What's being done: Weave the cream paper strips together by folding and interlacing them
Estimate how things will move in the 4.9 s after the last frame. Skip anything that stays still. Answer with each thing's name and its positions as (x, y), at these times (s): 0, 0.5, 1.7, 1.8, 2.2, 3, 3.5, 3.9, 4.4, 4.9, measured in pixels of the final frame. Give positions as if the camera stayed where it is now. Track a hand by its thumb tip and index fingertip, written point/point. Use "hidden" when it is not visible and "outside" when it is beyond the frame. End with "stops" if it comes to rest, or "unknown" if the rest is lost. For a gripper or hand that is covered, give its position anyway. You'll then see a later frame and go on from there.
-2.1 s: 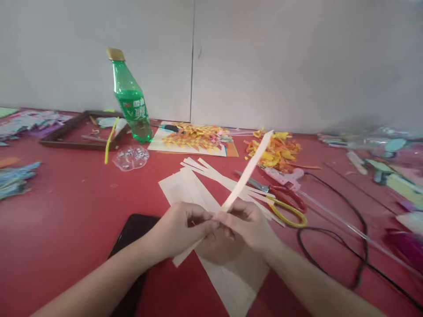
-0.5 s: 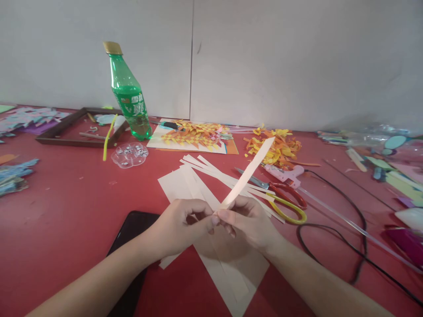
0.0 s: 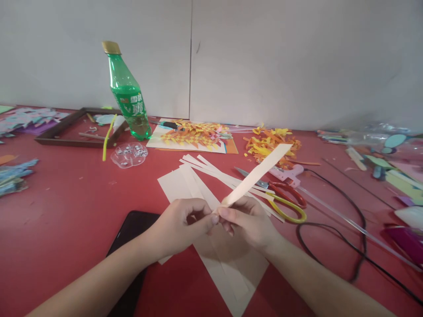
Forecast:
bunch of cream paper strips: (226, 203) (227, 202) (209, 232) (208, 234) (206, 234) (205, 241) (206, 244) (206, 247) (200, 245) (199, 247)
left hand: (219, 218)/(211, 231) (218, 219)/(207, 231) (218, 224)/(213, 241) (219, 224)/(212, 241) (219, 225)/(212, 243) (219, 223)/(217, 229) (223, 226)/(222, 231) (219, 226)/(219, 234) (220, 219)/(216, 236) (219, 221)/(213, 238)
right hand: (219, 209)/(221, 217) (222, 206)/(224, 210) (221, 209)/(225, 216) (221, 208)/(227, 217) (228, 199)/(236, 210) (218, 206)/(220, 213) (221, 202)/(227, 216) (221, 202)/(225, 213) (222, 202)/(228, 214) (222, 201)/(230, 213)

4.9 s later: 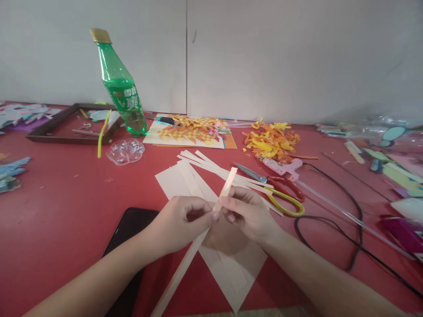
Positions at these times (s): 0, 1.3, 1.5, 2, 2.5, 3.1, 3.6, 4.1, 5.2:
bunch of cream paper strips: (198, 242) (186, 252) (189, 248) (197, 237) (188, 242) (198, 245) (193, 251) (190, 248) (246, 248)
left hand: (217, 216)/(211, 233) (219, 202)/(219, 217) (218, 196)/(219, 211) (218, 200)/(213, 215) (219, 204)/(211, 219) (217, 204)/(213, 220) (219, 207)/(212, 223) (216, 200)/(211, 215) (220, 204)/(213, 209)
right hand: (221, 196)/(228, 208) (218, 194)/(221, 202) (218, 188)/(223, 197) (218, 195)/(220, 201) (219, 191)/(222, 202) (217, 199)/(223, 204) (221, 195)/(228, 203) (227, 180)/(227, 187) (219, 197)/(221, 201)

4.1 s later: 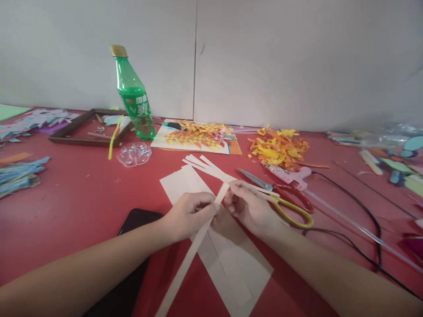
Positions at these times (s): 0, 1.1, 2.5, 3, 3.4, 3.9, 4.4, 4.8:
bunch of cream paper strips: (191, 253) (248, 257) (247, 247) (243, 239) (232, 223) (227, 222) (213, 196) (208, 192)
left hand: (219, 205)/(214, 221) (223, 210)/(216, 215) (223, 208)/(212, 216) (216, 193)/(206, 201) (223, 204)/(214, 209) (221, 202)/(210, 218) (217, 192)/(211, 203) (221, 196)/(212, 205)
right hand: (231, 186)/(231, 193) (222, 203)/(224, 207) (222, 208)/(226, 212) stops

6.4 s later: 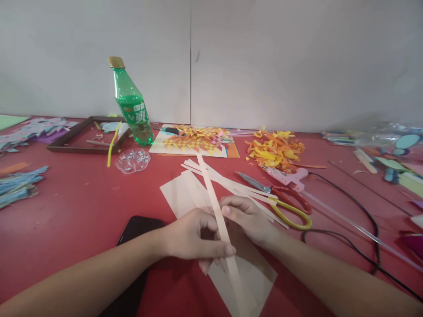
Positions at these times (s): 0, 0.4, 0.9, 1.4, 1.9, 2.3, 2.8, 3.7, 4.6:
bunch of cream paper strips: (221, 226) (230, 225) (239, 225) (241, 226) (254, 239) (238, 244) (234, 246) (234, 256) (235, 257)
left hand: (238, 257)/(223, 262) (234, 233)/(221, 238) (195, 181)/(195, 174) (193, 178)/(191, 174) (211, 193)/(206, 191) (215, 204)/(215, 202) (216, 194)/(209, 198) (225, 210)/(217, 216) (226, 209)/(216, 215)
right hand: (221, 208)/(220, 217) (225, 207)/(233, 220) (231, 213)/(241, 222) (233, 212)/(244, 220) (228, 207)/(216, 216) (222, 212)/(222, 218) (222, 208)/(220, 209) (220, 208)/(223, 213) (221, 207)/(225, 214)

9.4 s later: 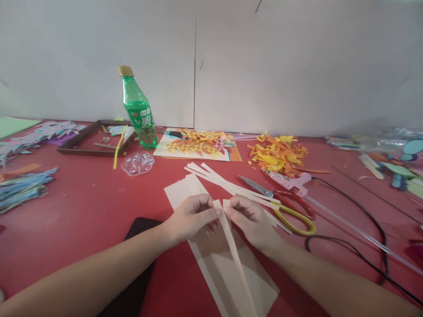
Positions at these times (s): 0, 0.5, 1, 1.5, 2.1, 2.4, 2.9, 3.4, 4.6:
bunch of cream paper strips: (236, 255) (237, 254) (235, 250) (234, 249) (233, 244) (234, 242) (233, 247) (232, 245) (229, 251)
clear flower-shaped plastic dish: (138, 164) (138, 164) (138, 164) (143, 162) (168, 171) (169, 173) (165, 173) stops
left hand: (227, 209)/(216, 217) (223, 204)/(213, 211) (184, 164)/(178, 160) (156, 169)/(134, 154) (176, 182)/(162, 156) (181, 183)/(165, 157) (225, 206)/(220, 213) (219, 206)/(212, 216) (220, 212)/(213, 222)

